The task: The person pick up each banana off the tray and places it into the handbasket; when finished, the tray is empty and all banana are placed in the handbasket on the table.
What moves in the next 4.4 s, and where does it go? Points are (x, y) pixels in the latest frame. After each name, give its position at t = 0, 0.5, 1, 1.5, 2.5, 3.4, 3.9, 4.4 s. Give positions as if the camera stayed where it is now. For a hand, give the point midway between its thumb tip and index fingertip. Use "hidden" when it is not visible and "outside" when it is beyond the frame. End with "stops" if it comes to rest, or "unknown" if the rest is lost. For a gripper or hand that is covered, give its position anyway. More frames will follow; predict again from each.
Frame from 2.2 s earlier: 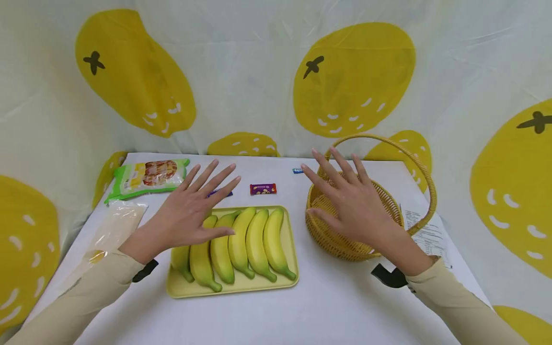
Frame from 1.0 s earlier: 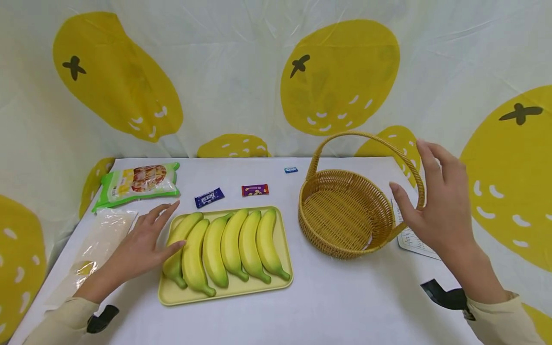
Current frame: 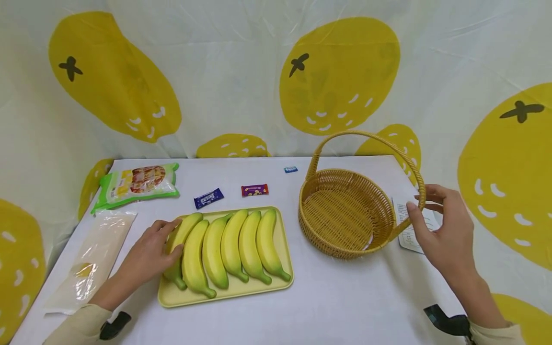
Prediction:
yellow banana: (177, 246) (177, 245) (178, 244) (179, 240) (235, 212) (317, 198) (325, 196) (326, 195)
left hand: (185, 234) (185, 235) (185, 236) (183, 230) (242, 206) (328, 195) (341, 193) (340, 195)

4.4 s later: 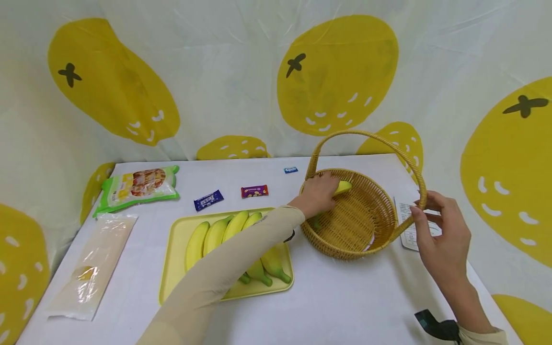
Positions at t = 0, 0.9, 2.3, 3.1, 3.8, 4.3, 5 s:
yellow banana: (193, 253) (193, 253) (193, 253) (193, 253) (188, 262) (189, 262) (193, 237)
left hand: (340, 195) (335, 194) (239, 201) (206, 232) (203, 240) (201, 240) (207, 217)

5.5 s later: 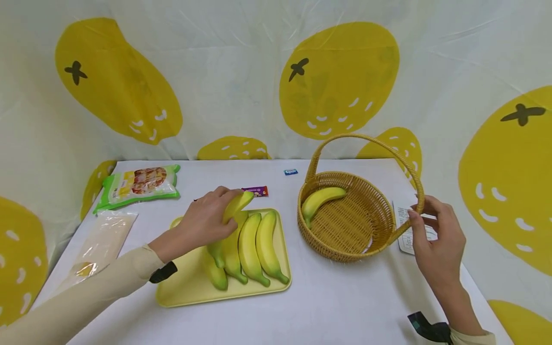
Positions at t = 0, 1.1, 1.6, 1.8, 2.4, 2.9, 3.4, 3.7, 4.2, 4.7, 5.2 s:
yellow banana: (225, 217) (317, 198) (329, 198) (330, 201) (328, 207) stops
left hand: (242, 205) (339, 188) (355, 187) (356, 192) (351, 203) (348, 203) (346, 192) (324, 193) (267, 199) (233, 217) (220, 231)

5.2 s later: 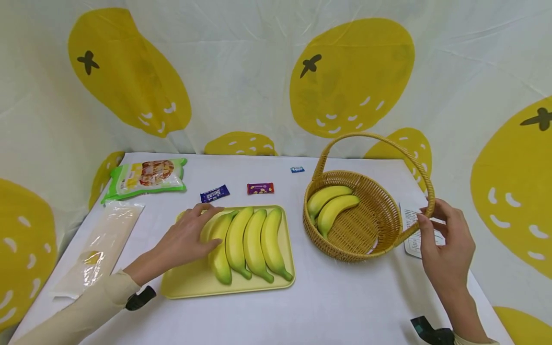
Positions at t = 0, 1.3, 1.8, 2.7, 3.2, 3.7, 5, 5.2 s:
yellow banana: (216, 247) (208, 241) (208, 230) (264, 215) (298, 208) (330, 204) (347, 218) (347, 220)
left hand: (226, 226) (219, 229) (218, 220) (280, 206) (315, 201) (348, 198) (363, 219) (362, 218)

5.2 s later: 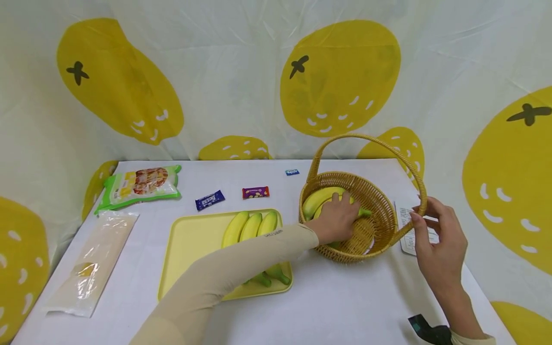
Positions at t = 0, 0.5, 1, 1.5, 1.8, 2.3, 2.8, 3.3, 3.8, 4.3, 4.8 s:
yellow banana: (232, 232) (232, 232) (232, 232) (232, 232) (233, 244) (228, 243) (222, 237) (227, 228) (266, 221) (301, 209) (320, 191)
left hand: (358, 218) (347, 209) (296, 204) (253, 224) (243, 236) (236, 236) (231, 229) (237, 219) (280, 213) (314, 203) (334, 186)

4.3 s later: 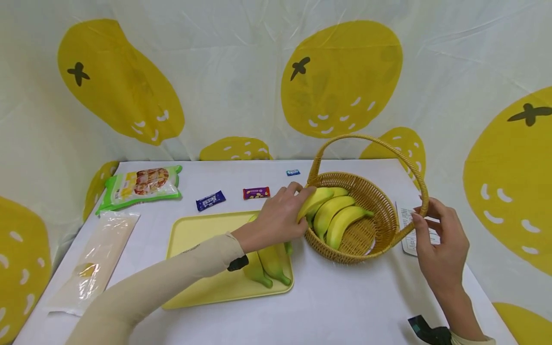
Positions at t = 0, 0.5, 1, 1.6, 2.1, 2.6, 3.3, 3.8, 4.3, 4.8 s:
yellow banana: (302, 209) (321, 191) (328, 195) (328, 197) stops
yellow banana: (254, 265) (254, 265) (254, 265) (254, 265) (254, 265) (254, 265) (254, 265) (243, 255) (232, 252) (223, 244)
left hand: (315, 203) (335, 186) (340, 192) (340, 195) (329, 195) (300, 208) (269, 231) (260, 236) (246, 239) (239, 232)

